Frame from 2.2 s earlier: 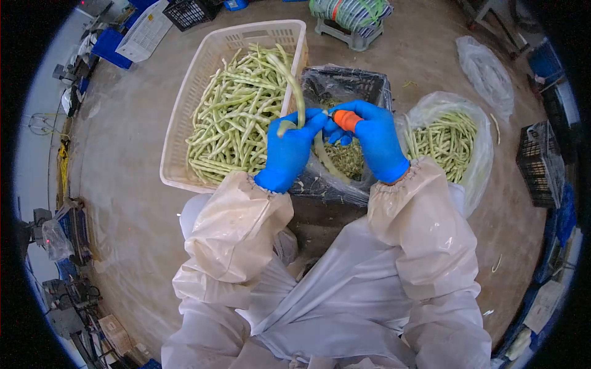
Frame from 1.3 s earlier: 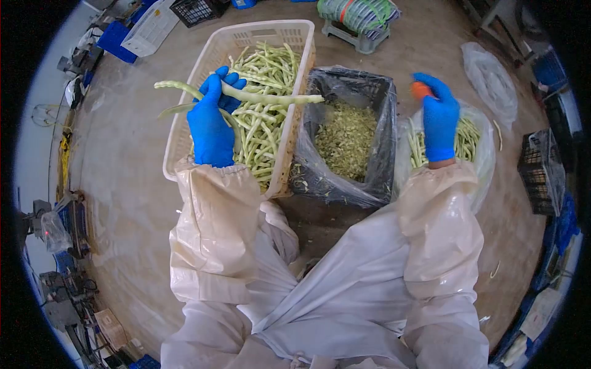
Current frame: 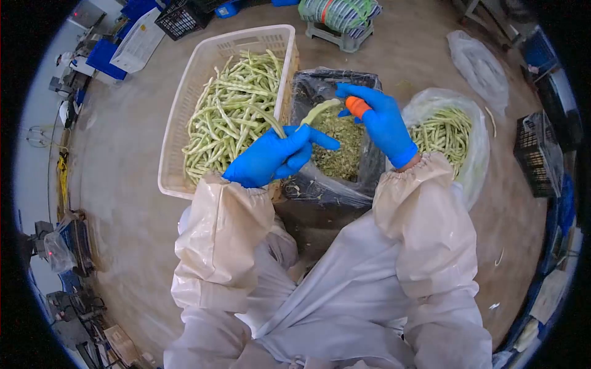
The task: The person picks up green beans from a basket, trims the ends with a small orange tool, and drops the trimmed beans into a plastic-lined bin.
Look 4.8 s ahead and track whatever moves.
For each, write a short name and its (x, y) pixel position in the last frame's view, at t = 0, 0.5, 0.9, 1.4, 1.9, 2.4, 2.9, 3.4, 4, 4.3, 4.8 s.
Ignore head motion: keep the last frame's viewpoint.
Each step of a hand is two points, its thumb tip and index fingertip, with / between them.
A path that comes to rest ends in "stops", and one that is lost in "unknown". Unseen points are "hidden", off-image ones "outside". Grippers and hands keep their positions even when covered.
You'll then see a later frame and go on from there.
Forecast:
orange thumb cutter: (356, 107) (351, 117) (343, 130) (322, 139) (328, 141) (337, 126) (337, 119) (335, 124) (331, 127) (360, 123) (372, 114)
long green bean: (312, 115) (313, 116) (284, 119) (274, 109) (283, 106) hidden hidden hidden hidden hidden hidden
curved green bean: (275, 125) (288, 129) (254, 114) (272, 139) (315, 143) (229, 105) (269, 105) (299, 123) (287, 165) (247, 107) (242, 107)
left hand: (310, 127)/(331, 146) (302, 124)/(306, 121) (284, 105)/(302, 107) (262, 97)/(273, 88) (308, 133)/(313, 123) (256, 93)/(259, 93) (280, 108)/(276, 92) (311, 128)/(313, 114) (300, 114)/(304, 110) (211, 92)/(211, 85) (212, 91)/(205, 84)
right hand: (352, 100)/(342, 88) (347, 111)/(342, 109) (341, 129)/(338, 123) (315, 136)/(309, 140) (327, 143)/(328, 137) (330, 124)/(326, 118) (331, 116)/(331, 98) (330, 122)/(324, 107) (326, 128)/(326, 125) (361, 121)/(363, 118) (369, 109)/(369, 101)

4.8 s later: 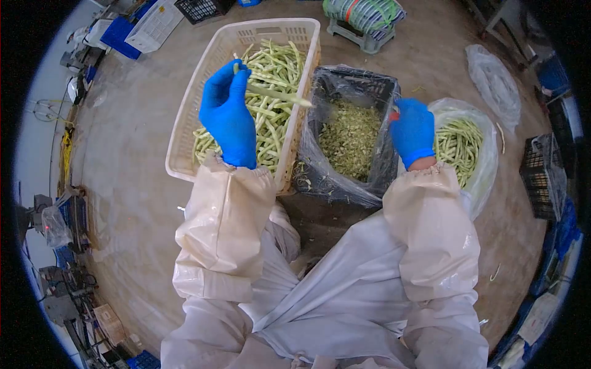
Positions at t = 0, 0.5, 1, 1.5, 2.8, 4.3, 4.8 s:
orange thumb cutter: (394, 116) (353, 124) (353, 129) (367, 120) (441, 183) (430, 151) (421, 146)
curved green bean: (270, 93) (318, 101) (320, 122) (319, 153) hidden hidden hidden
left hand: (240, 73)/(233, 65) (300, 88)/(295, 76) (330, 128)/(329, 117) (338, 120)/(342, 111) (299, 102)/(292, 88) (326, 117)/(321, 103) (331, 120)/(325, 108)
right hand: (391, 111)/(392, 104) (346, 120)/(341, 123) (347, 127)/(342, 122) (362, 116)/(350, 114) (439, 179)/(445, 175) (424, 147)/(437, 153) (426, 143)/(437, 148)

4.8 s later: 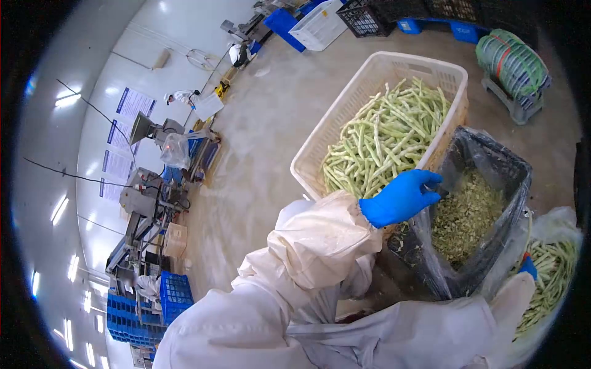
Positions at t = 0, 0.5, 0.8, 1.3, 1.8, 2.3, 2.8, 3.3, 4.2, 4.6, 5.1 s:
orange thumb cutter: (526, 256) (523, 273) (525, 302) hidden hidden (434, 202) (457, 189) (454, 194) (463, 205) (454, 215) (456, 229)
bunch of green beans: hidden hidden hidden hidden hidden (432, 219) (431, 214) (420, 206) (406, 192) (407, 197) (423, 204)
left hand: (438, 197)/(440, 180) (435, 202)/(436, 185) (429, 202)/(432, 181) (426, 211)/(436, 191) (431, 209)/(456, 177) (413, 180)/(452, 193) (436, 212)/(448, 203) (433, 213)/(442, 203) (421, 208)/(431, 190) (416, 211)/(435, 202) (428, 231)/(437, 208)
right hand: (532, 255)/(538, 267) (537, 266)/(538, 274) (536, 302)/(532, 300) unknown

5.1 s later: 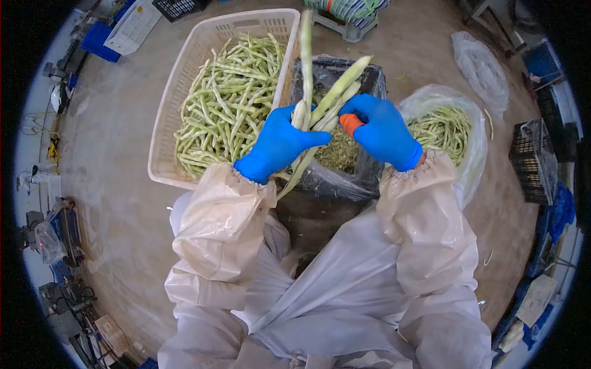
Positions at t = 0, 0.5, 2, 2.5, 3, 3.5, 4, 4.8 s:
orange thumb cutter: (351, 124) (357, 108) (368, 99) (338, 127) (349, 113) (361, 100) (367, 89) (352, 109)
bunch of green beans: (308, 120) (303, 119) (205, 94) (310, 111) (272, 92) (144, 110) (295, 112) (305, 124)
left hand: (327, 139)/(320, 119) (322, 121)/(322, 106) (231, 80)/(225, 74) (322, 122)/(312, 101) (301, 94)/(290, 87) (148, 91)/(149, 88) (318, 120)/(317, 111) (325, 138)/(320, 127)
right hand: (346, 119)/(344, 117) (354, 105)/(342, 105) (362, 95)/(357, 89) (336, 124)/(327, 110) (342, 106)/(333, 100) (356, 96)/(357, 78) (360, 82)/(352, 74) (345, 105)/(344, 97)

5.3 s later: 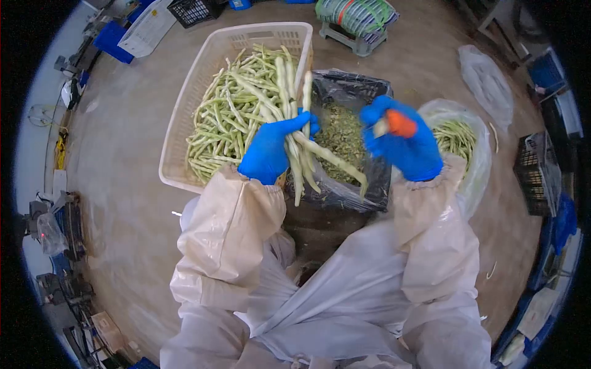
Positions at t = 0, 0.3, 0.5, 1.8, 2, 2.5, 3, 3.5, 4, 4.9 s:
orange thumb cutter: (399, 124) (395, 107) (357, 123) (344, 149) (351, 133) (380, 102) (379, 101) (344, 137) (335, 141) (348, 138)
bunch of green beans: (292, 127) (279, 121) (279, 122) (329, 130) (312, 123) (176, 115) (312, 131) (305, 131) (299, 130) (310, 132)
left hand: (306, 117)/(311, 116) (287, 102)/(297, 101) (286, 104)/(297, 99) (334, 141)/(329, 131) (331, 130)/(324, 122) (170, 93)/(170, 89) (337, 134)/(331, 126) (324, 123)/(322, 118) (315, 120)/(317, 121) (333, 143)/(322, 130)
right hand: (402, 124)/(377, 115) (392, 96)/(372, 89) (352, 124)/(340, 126) (343, 145)/(345, 145) (344, 127)/(341, 124) (373, 101)/(364, 115) (378, 93)/(339, 101) (338, 132)/(327, 109) (330, 133)/(327, 111) (342, 137)/(335, 130)

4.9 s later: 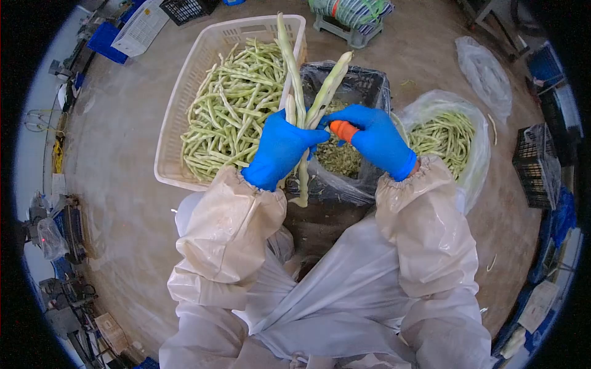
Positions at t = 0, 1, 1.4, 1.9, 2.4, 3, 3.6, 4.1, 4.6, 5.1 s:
orange thumb cutter: (343, 130) (357, 124) (347, 117) (338, 168) (362, 105) (370, 93) (392, 99) (370, 116) (377, 104) (380, 121)
bunch of green beans: (303, 125) (204, 106) (235, 104) (291, 123) (311, 122) (311, 123) (313, 129) (307, 122) (306, 120) (235, 102)
left hand: (327, 135)/(315, 122) (209, 85)/(208, 80) (250, 85)/(253, 76) (301, 110)/(302, 111) (325, 118)/(327, 123) (334, 133)/(327, 120) (335, 138)/(330, 132) (326, 132)/(313, 119) (328, 128)/(322, 121) (223, 81)/(234, 72)
right hand: (336, 129)/(328, 122) (355, 119)/(354, 104) (341, 113)/(339, 98) (329, 168)/(329, 167) (354, 97)/(339, 105) (363, 87)/(351, 89) (385, 95)/(377, 90) (368, 112)/(359, 103) (371, 96)/(359, 96) (381, 118)/(381, 115)

